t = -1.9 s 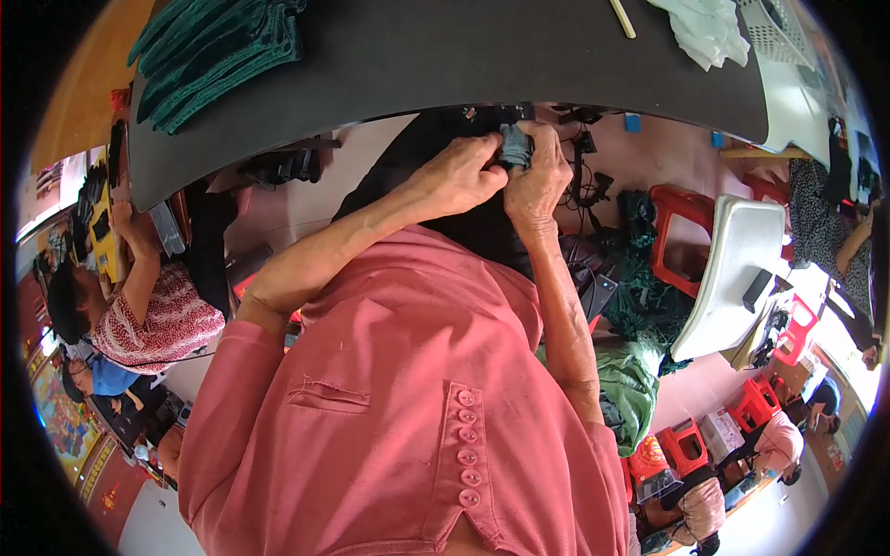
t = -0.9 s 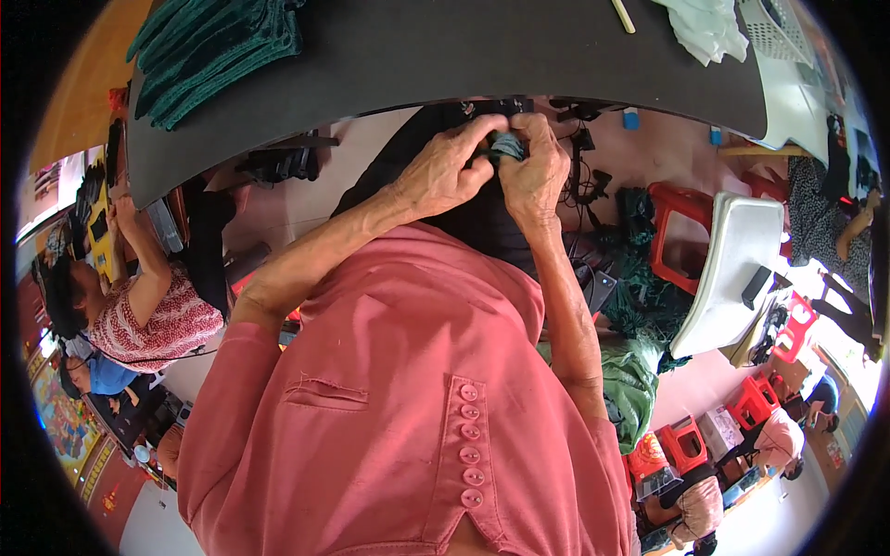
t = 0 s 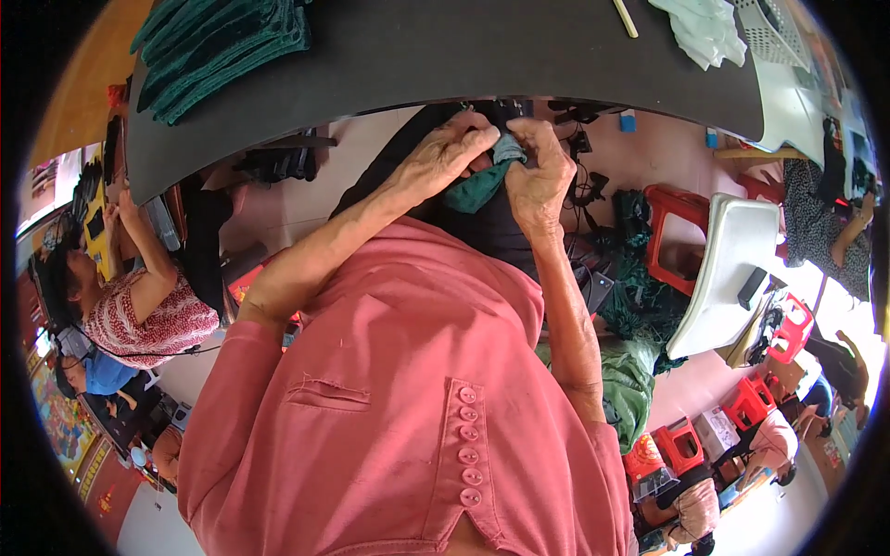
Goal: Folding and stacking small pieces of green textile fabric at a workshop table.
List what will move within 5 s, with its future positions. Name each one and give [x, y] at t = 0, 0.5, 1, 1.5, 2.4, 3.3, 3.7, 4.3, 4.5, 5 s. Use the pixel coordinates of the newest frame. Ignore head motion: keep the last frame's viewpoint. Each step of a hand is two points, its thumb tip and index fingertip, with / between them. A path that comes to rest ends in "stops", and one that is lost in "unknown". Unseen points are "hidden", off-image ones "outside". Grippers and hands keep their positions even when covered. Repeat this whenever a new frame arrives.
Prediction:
small green velvet fabric piece with gray-blue backing: [498, 164] [509, 144] [512, 142] [517, 149] [525, 155] [517, 158] [509, 159] [505, 146] stops
left hand: [495, 137]/[494, 146] [487, 145]/[493, 148] [490, 140]/[494, 137] [511, 136]/[520, 118] [514, 182]/[518, 167] [507, 170]/[538, 151] [510, 175]/[529, 152] [495, 167]/[509, 135] [484, 158]/[503, 131] [489, 159]/[487, 145]
right hand: [519, 158]/[515, 125] [508, 152]/[515, 126] [509, 145]/[517, 121] [530, 155]/[537, 121] [530, 166]/[538, 138] [520, 156]/[518, 136] [520, 160]/[511, 137] [511, 160]/[513, 131] stops

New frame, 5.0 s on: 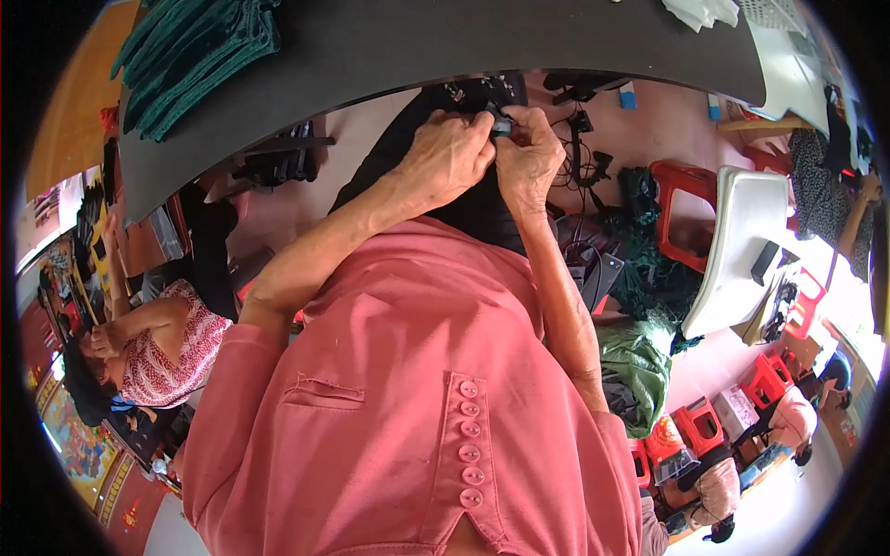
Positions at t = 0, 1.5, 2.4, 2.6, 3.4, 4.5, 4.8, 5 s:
small green velvet fabric piece with gray-blue backing: [499, 125] [497, 135] [491, 119] [492, 126] [489, 140] [491, 156] [499, 148] [501, 146]
left hand: [482, 144]/[479, 131] [477, 151]/[472, 141] [484, 158]/[476, 164] [480, 151]/[478, 160] [486, 110]/[502, 118] [498, 135]/[505, 141] [489, 129]/[503, 139] [497, 148]/[490, 152]
right hand: [503, 133]/[508, 113] [499, 142]/[496, 122] [500, 138]/[499, 120] [497, 143]/[501, 132] [498, 129]/[512, 106] [510, 148]/[509, 129] [508, 143]/[518, 117] [516, 142]/[524, 117]

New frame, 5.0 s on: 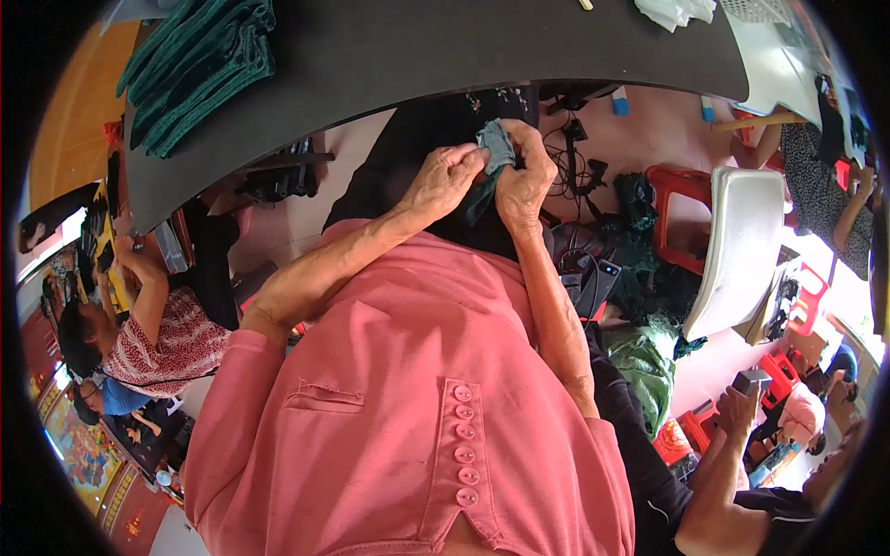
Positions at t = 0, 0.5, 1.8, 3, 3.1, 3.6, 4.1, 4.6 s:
small green velvet fabric piece with gray-blue backing: [492, 157] [499, 160] [514, 127] [519, 138] [515, 142] [504, 144] [504, 108] [505, 111]
left hand: [489, 159]/[482, 164] [493, 140]/[486, 156] [493, 142]/[509, 123] [491, 136]/[509, 120] [490, 139]/[506, 123] [498, 133]/[512, 122] [494, 112]/[503, 97] [496, 115]/[503, 100]
right hand: [508, 153]/[514, 128] [515, 157]/[511, 141] [504, 135]/[505, 128] [517, 136]/[530, 127] [511, 139]/[526, 128] [502, 141]/[505, 144] [508, 116]/[506, 120] [511, 116]/[510, 113]

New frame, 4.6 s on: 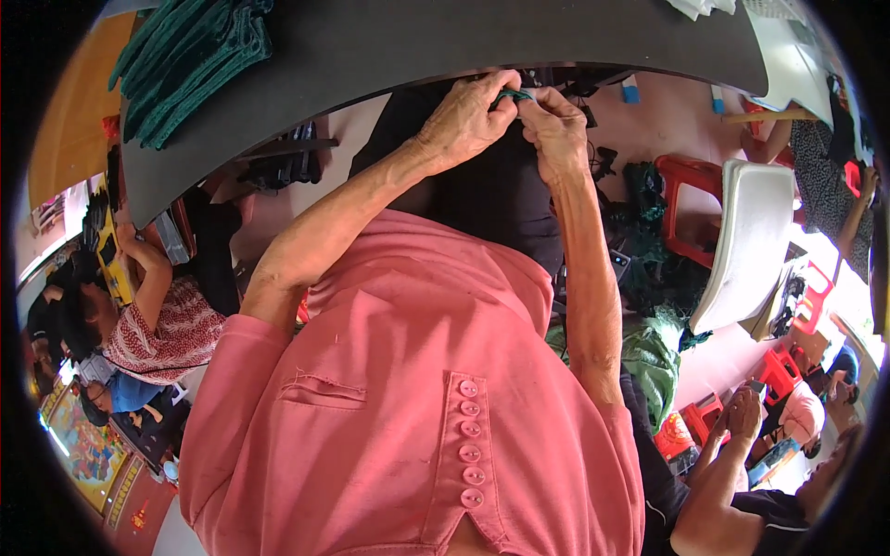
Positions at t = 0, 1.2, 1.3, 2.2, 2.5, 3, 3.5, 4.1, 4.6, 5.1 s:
small green velvet fabric piece with gray-blue backing: [515, 96] [493, 101] [494, 104] [499, 95] [492, 108] [483, 116] [483, 121] [468, 134] [449, 148] [466, 137]
left hand: [505, 100]/[513, 85] [467, 96]/[493, 81] [465, 100]/[493, 83] [488, 108]/[497, 82] [475, 99]/[485, 84] [462, 123]/[469, 114] [473, 128]/[465, 137] [453, 141]/[444, 141] [427, 148]/[432, 147] [457, 158]/[455, 143]
right hand: [520, 101]/[520, 98] [521, 126]/[520, 89] [522, 126]/[519, 89] [514, 100]/[510, 90] [509, 112]/[505, 96] [495, 119]/[497, 100] [491, 123]/[490, 106] [475, 138]/[478, 122] [462, 142]/[456, 142] [480, 140]/[473, 137]

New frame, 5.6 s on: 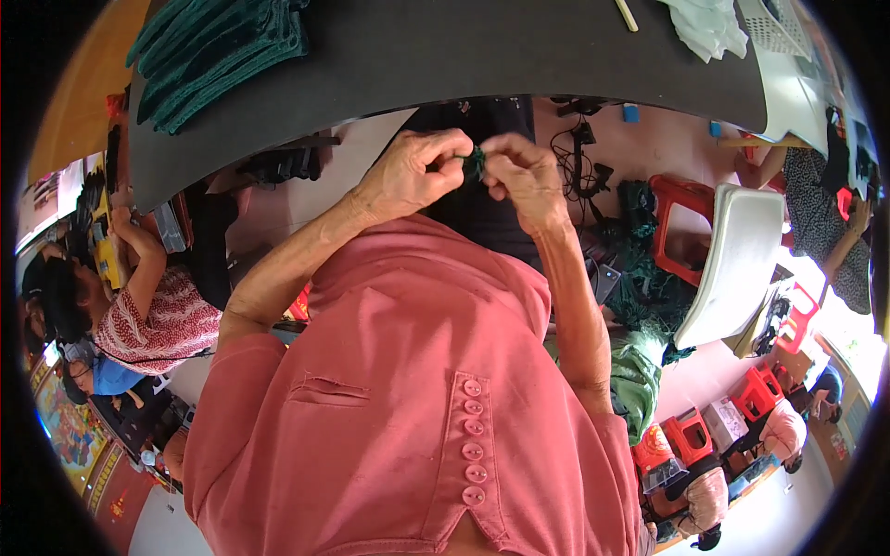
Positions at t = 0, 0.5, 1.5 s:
right hand: [486, 163]/[478, 154] [480, 169]/[478, 161] [495, 157]/[494, 140]

